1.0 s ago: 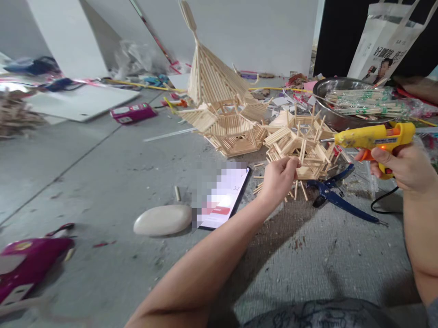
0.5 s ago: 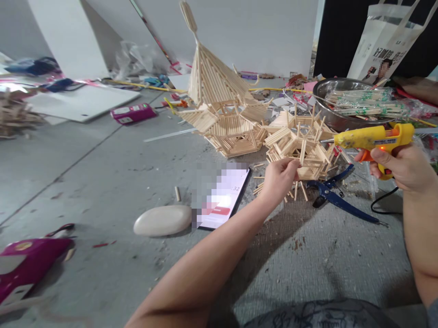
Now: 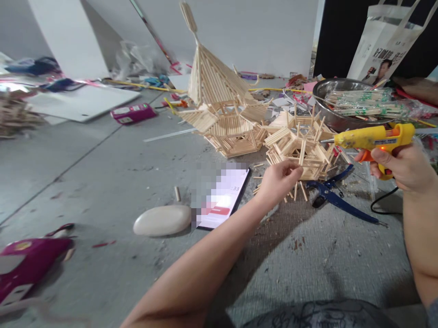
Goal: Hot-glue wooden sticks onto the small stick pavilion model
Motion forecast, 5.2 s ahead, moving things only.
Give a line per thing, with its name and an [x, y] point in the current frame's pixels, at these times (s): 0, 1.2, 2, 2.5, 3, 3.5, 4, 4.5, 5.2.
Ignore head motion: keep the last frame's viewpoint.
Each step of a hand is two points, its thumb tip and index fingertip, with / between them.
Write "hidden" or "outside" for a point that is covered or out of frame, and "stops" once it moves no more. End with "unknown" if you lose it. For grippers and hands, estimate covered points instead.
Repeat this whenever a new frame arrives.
left hand: [301, 169]/[300, 175] [303, 167]/[294, 179] [294, 192]/[290, 195] [291, 196]/[293, 196] [293, 195]/[294, 194] [301, 170]/[287, 179] [298, 165]/[286, 176] [296, 164]/[285, 175] [300, 165]/[288, 172]

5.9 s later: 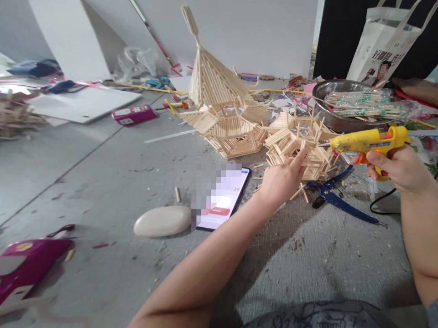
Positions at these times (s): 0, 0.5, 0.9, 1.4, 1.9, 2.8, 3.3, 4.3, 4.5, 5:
yellow hot glue gun: [372, 141] [371, 142] [372, 141] [373, 141] [375, 140] [384, 137] [381, 138] stops
short wooden stick: hidden hidden hidden hidden hidden [316, 170] [309, 161] [313, 159] stops
left hand: [301, 167]/[303, 150] [301, 166]/[303, 149] [301, 166]/[294, 158] [298, 161]/[292, 181] [294, 162]/[295, 171] [311, 180]/[311, 190] [310, 169]/[310, 177] [314, 167]/[315, 175] stops
right hand: [364, 154]/[356, 154] [364, 153]/[356, 153] [365, 153]/[357, 154] [366, 154]/[356, 153] [367, 153]/[358, 154] [378, 148]/[368, 151] [373, 151]/[366, 153] [371, 150]/[365, 152] stops

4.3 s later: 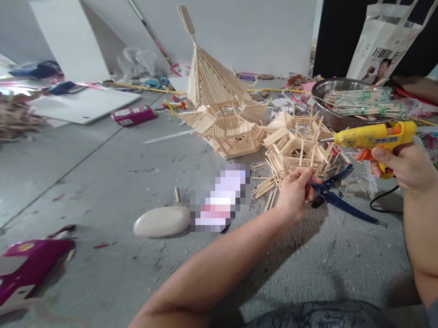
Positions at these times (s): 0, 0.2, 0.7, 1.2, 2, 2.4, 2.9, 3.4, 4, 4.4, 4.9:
yellow hot glue gun: [378, 137] [377, 137] [377, 137] [376, 137] [376, 138] [376, 138] [376, 137] [370, 138] [370, 140] stops
left hand: [313, 166]/[314, 175] [313, 165]/[314, 174] [313, 165]/[315, 173] [315, 164]/[316, 172] [315, 164]/[316, 173] [312, 164]/[317, 172] [316, 174]/[316, 174] [315, 163]/[317, 171] [317, 173]/[317, 183] stops
right hand: [370, 149]/[364, 151] [370, 150]/[362, 149] [369, 150]/[361, 150] [369, 152]/[362, 151] [369, 151]/[359, 150] [369, 151]/[359, 151] [367, 151]/[361, 151] [361, 151]/[357, 158] [364, 152]/[361, 157] [366, 153]/[365, 163] [367, 153]/[365, 161]

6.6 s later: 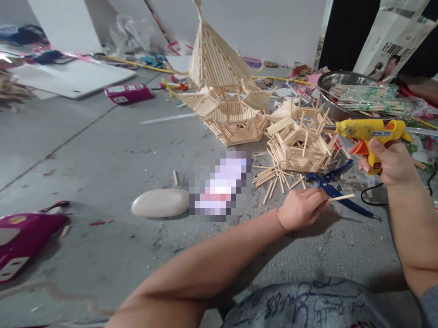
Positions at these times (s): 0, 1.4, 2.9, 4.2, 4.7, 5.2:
yellow hot glue gun: [372, 131] [371, 131] [356, 142] [341, 148] stops
short wooden stick: [340, 198] [337, 187] [317, 201] stops
left hand: [327, 204]/[328, 204] [326, 198]/[325, 199] [302, 157]/[288, 159] [303, 157]/[288, 152] [301, 157]/[285, 154] [301, 157]/[290, 148]
right hand: [369, 141]/[358, 145] [367, 141]/[357, 146] [348, 155]/[345, 152] [334, 161]/[332, 160] stops

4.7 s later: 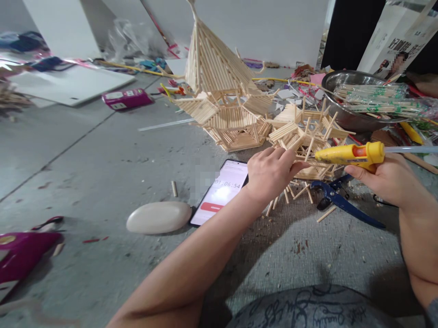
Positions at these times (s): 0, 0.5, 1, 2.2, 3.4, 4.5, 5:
yellow hot glue gun: [352, 154] [353, 154] [353, 154] [355, 153] [389, 143] stops
short wooden stick: hidden hidden hidden hidden hidden [279, 209] [300, 217]
left hand: [308, 164]/[291, 161] [308, 165]/[295, 154] [310, 166]/[296, 156] [309, 166]/[291, 167] [278, 193]/[275, 196] [275, 199]/[274, 205] [282, 198]/[282, 201]
right hand: [346, 169]/[342, 167] [346, 168]/[345, 168] [346, 168]/[349, 171] [349, 168]/[348, 168] [373, 160]/[379, 166] [373, 160]/[375, 163] [374, 158]/[374, 161]

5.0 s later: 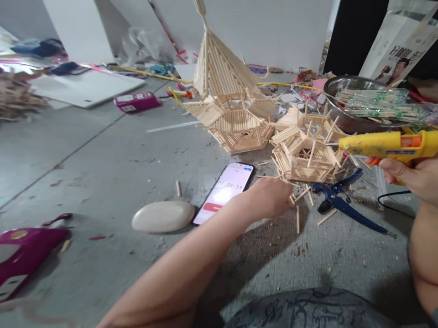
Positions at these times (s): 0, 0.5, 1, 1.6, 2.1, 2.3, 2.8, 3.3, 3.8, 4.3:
yellow hot glue gun: [392, 145] [395, 142] [393, 142] [390, 143] [388, 145] [386, 144] [385, 145] [382, 146] [376, 140] [380, 143]
short wooden stick: [292, 200] [301, 172] [302, 160] [306, 153] [308, 152] [309, 151] [309, 150] [308, 153] [311, 158] [311, 159]
left hand: [283, 199]/[283, 203] [299, 180]/[300, 185] [302, 170]/[296, 183] [306, 162]/[302, 173] [305, 158]/[305, 170] [306, 158]/[306, 171] [307, 158]/[307, 171] [307, 161]/[304, 174] [303, 170]/[303, 178] [302, 171]/[304, 178]
right hand: [375, 161]/[375, 164] [379, 159]/[378, 162] [377, 159]/[377, 162] [374, 161]/[377, 165] [373, 162]/[374, 162] [372, 161]/[373, 161] [369, 161]/[374, 164] [367, 161]/[365, 158] [366, 153]/[362, 159] [372, 154]/[365, 153]

